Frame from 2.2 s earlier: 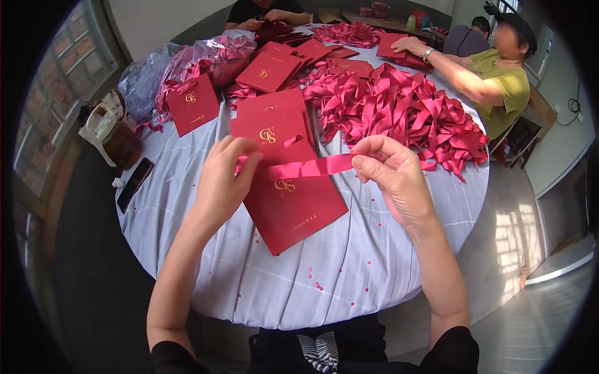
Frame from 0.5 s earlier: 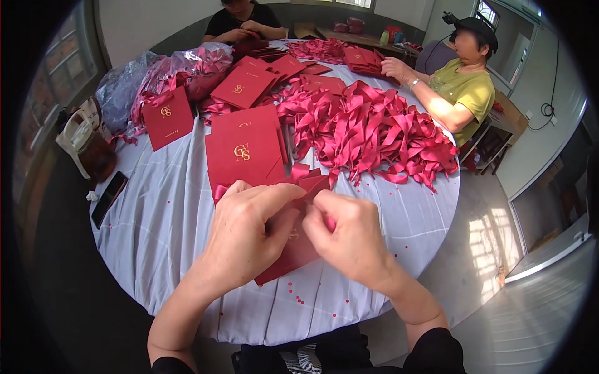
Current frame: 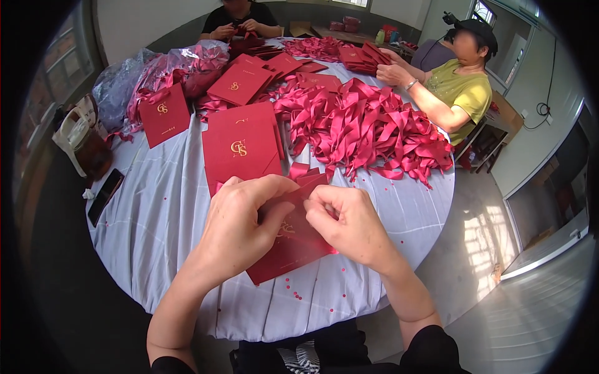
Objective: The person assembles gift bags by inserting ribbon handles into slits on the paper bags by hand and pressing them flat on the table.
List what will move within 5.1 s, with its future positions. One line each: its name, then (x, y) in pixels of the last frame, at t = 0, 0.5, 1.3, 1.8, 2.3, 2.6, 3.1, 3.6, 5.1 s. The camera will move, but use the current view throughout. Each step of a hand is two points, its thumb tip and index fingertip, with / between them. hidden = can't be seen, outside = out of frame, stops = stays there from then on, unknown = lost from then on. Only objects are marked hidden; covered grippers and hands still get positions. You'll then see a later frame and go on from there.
red paper gift bag with gold logo: (285, 234) (282, 238) (298, 238) (301, 236) (303, 238) (300, 237) (302, 234) stops
pink satin ribbon: (328, 238) (326, 242) (324, 228) (325, 217) (333, 230) (329, 230) (305, 201) (304, 169) (329, 185)
left hand: (283, 205)/(289, 190) (282, 206)/(286, 191) (290, 216)/(302, 198) (294, 223)/(308, 200) (294, 226)/(296, 207) (293, 221)/(296, 213) (281, 220)/(287, 208) (314, 251)/(293, 215) (288, 224)/(291, 219)
right hand: (310, 206)/(316, 216) (308, 205)/(314, 219) (311, 219)/(316, 218) (320, 216)/(334, 201) (318, 210)/(318, 204) (303, 208)/(315, 202) (293, 173)/(298, 178) (314, 100)/(321, 110) (311, 208)/(304, 196)

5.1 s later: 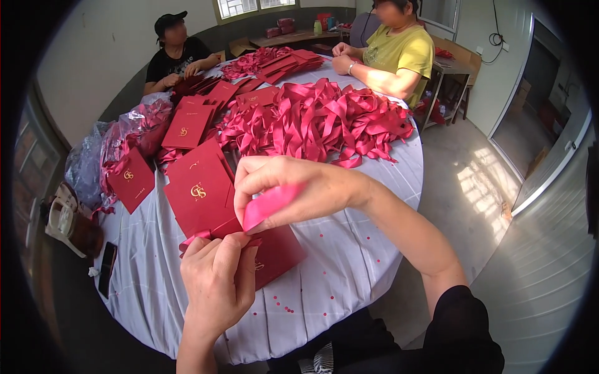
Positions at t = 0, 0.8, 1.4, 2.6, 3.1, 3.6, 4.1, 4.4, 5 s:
red paper gift bag with gold logo: (264, 254) (265, 252) (262, 249) (252, 255) (259, 253) (259, 279) (258, 290) (276, 288) (281, 290)
pink satin ribbon: (267, 206) (258, 215) (251, 206) (241, 200) (243, 226) (242, 252) (243, 261) (253, 257) (263, 246)
left hand: (247, 250)/(246, 247) (258, 249)/(252, 249) (259, 247)/(253, 247) (249, 240)/(240, 247) (185, 225)/(189, 239) (199, 220)/(217, 222) (187, 222)/(200, 207) (206, 229)/(214, 211) (238, 264)/(233, 244)
right hand: (256, 232)/(248, 223) (249, 207)/(297, 209) (238, 172)/(231, 168) (235, 212)/(227, 218) (250, 182)/(256, 197) (245, 222)/(251, 226) (249, 241)/(251, 237) (252, 228)/(266, 228) (256, 227)/(267, 225)

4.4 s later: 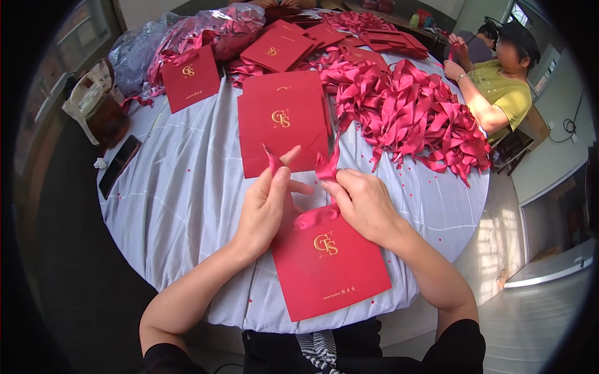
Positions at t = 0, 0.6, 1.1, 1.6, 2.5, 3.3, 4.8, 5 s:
red paper gift bag with gold logo: (328, 260) (325, 262) (330, 265) (332, 263) (331, 270) (329, 268) (313, 253) (312, 252)
pink satin ribbon: (316, 217) (327, 208) (321, 216) (327, 211) (285, 212) (283, 207) (300, 214) (304, 218)
left hand: (282, 165)/(291, 148) (303, 219)/(317, 197) (333, 272)/(345, 234) (335, 274)/(345, 234) (346, 273)/(346, 237) (345, 270)/(345, 240) (254, 213)/(240, 216) (263, 205)/(272, 204)
right hand: (329, 185)/(340, 190) (330, 186)/(340, 188) (335, 179)/(352, 184) (341, 173)/(352, 174) (300, 201)/(311, 192) (281, 202)/(289, 194) (328, 191)/(335, 196) (331, 195)/(331, 197)

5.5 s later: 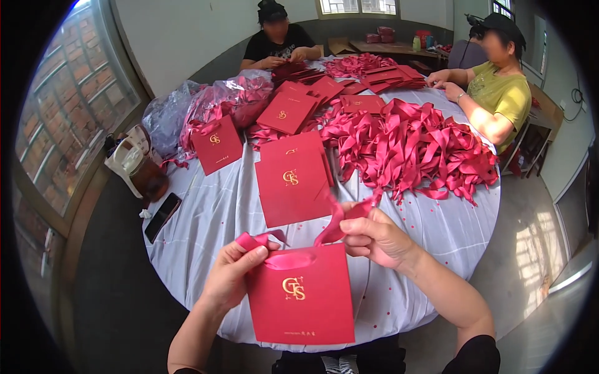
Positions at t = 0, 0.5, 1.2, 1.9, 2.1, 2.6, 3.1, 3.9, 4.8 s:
red paper gift bag with gold logo: (299, 294) (204, 151) (223, 153) stops
pink satin ribbon: (290, 259) (194, 121) (212, 136) stops
red paper gift bag with gold logo: (293, 185) (293, 185) (293, 185) (320, 236) (322, 243) (311, 251) (309, 248) (306, 231) (310, 229)
left hand: (262, 248)/(271, 241) (168, 128)/(175, 121) (259, 157)/(263, 150) (286, 214)/(296, 198) (285, 231)/(298, 219) (269, 255)/(272, 245) (256, 252)/(262, 239) (263, 224)/(268, 211) (270, 226)/(281, 213)
right hand: (345, 223)/(339, 215) (344, 223)/(328, 218) (338, 223)/(331, 223) (349, 209)/(341, 186) (348, 222)/(338, 207) (340, 241)/(327, 231) (339, 235)/(330, 226) (402, 189)/(400, 184) (299, 227)/(305, 225)

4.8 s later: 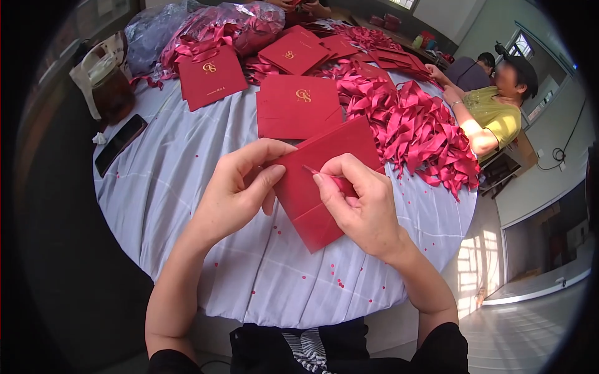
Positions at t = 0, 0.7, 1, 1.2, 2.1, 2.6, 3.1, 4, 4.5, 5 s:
red paper gift bag with gold logo: (326, 182) (333, 179) (333, 174) (328, 173) (336, 211) (338, 211) (359, 211) (324, 176) (321, 180) (310, 185)
pink satin ribbon: (341, 187) (346, 202) (344, 208) (348, 202) (350, 238) (351, 242) (328, 180) (307, 185) (337, 165) (341, 156)
left hand: (279, 169)/(294, 156) (297, 191)/(304, 168) (302, 195)/(313, 174) (300, 195)/(313, 174) (317, 210)/(325, 192) (330, 222)/(332, 202) (327, 223)/(328, 214) (300, 182)/(291, 170) (280, 160)/(269, 149) (287, 133)/(285, 128)
right hand: (320, 177)/(328, 177) (323, 195)/(337, 200) (321, 197)/(336, 203) (321, 195)/(334, 200) (348, 201)/(350, 205) (347, 196)/(342, 198) (324, 101)/(320, 116) (324, 203)/(338, 201) (394, 175)/(389, 176) (386, 153)/(383, 147)

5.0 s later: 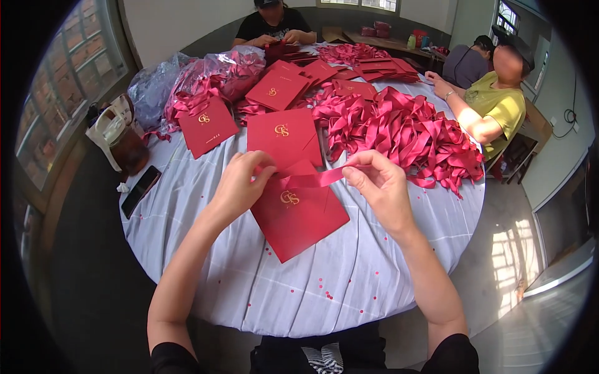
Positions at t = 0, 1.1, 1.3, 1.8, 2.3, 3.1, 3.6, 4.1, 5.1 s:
red paper gift bag with gold logo: (296, 209) (313, 213) (315, 215) (324, 219) (329, 224) (334, 214) (340, 211) (338, 211) (329, 218)
pink satin ribbon: (314, 180) (323, 211) (324, 212) (339, 228) (353, 222) (357, 219) (337, 198) (339, 173) (334, 157)
left hand: (268, 167)/(267, 163) (314, 180)/(319, 173) (317, 184)/(322, 173) (328, 195)/(335, 181) (335, 202)/(344, 182) (329, 206)/(333, 187) (325, 203)/(327, 193) (318, 205)/(323, 193) (305, 192)/(316, 181)
right hand: (347, 169)/(346, 164) (339, 188)/(341, 204) (339, 192)/(342, 208) (350, 193)/(356, 214) (350, 194)/(355, 200) (351, 186)/(352, 184) (328, 185)/(341, 189) (340, 126)/(331, 130) (323, 157)/(316, 163)

